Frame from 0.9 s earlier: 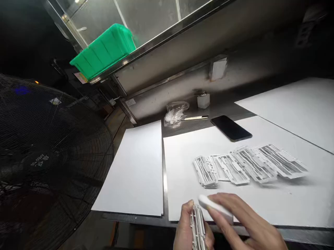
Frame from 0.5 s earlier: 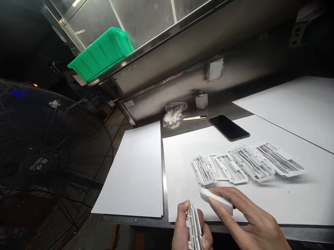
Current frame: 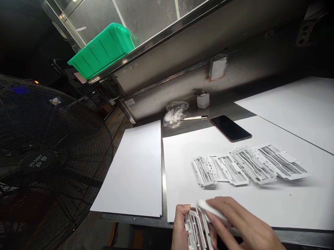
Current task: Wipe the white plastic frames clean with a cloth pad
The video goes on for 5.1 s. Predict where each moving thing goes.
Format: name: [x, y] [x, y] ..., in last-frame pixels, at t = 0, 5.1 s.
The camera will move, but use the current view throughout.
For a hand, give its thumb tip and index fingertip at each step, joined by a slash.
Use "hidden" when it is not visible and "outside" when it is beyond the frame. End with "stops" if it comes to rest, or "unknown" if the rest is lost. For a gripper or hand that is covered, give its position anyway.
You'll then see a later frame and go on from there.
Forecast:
bunch of white plastic frames: [197, 230] [196, 165]
left hand: [190, 201]/[213, 240] [211, 164]/[195, 157]

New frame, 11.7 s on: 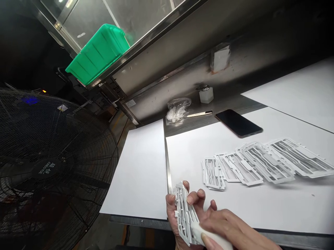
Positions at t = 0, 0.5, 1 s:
bunch of white plastic frames: [186, 215] [202, 167] [212, 177]
left hand: [174, 194]/[183, 184] [217, 172]/[197, 156] [228, 184]/[212, 165]

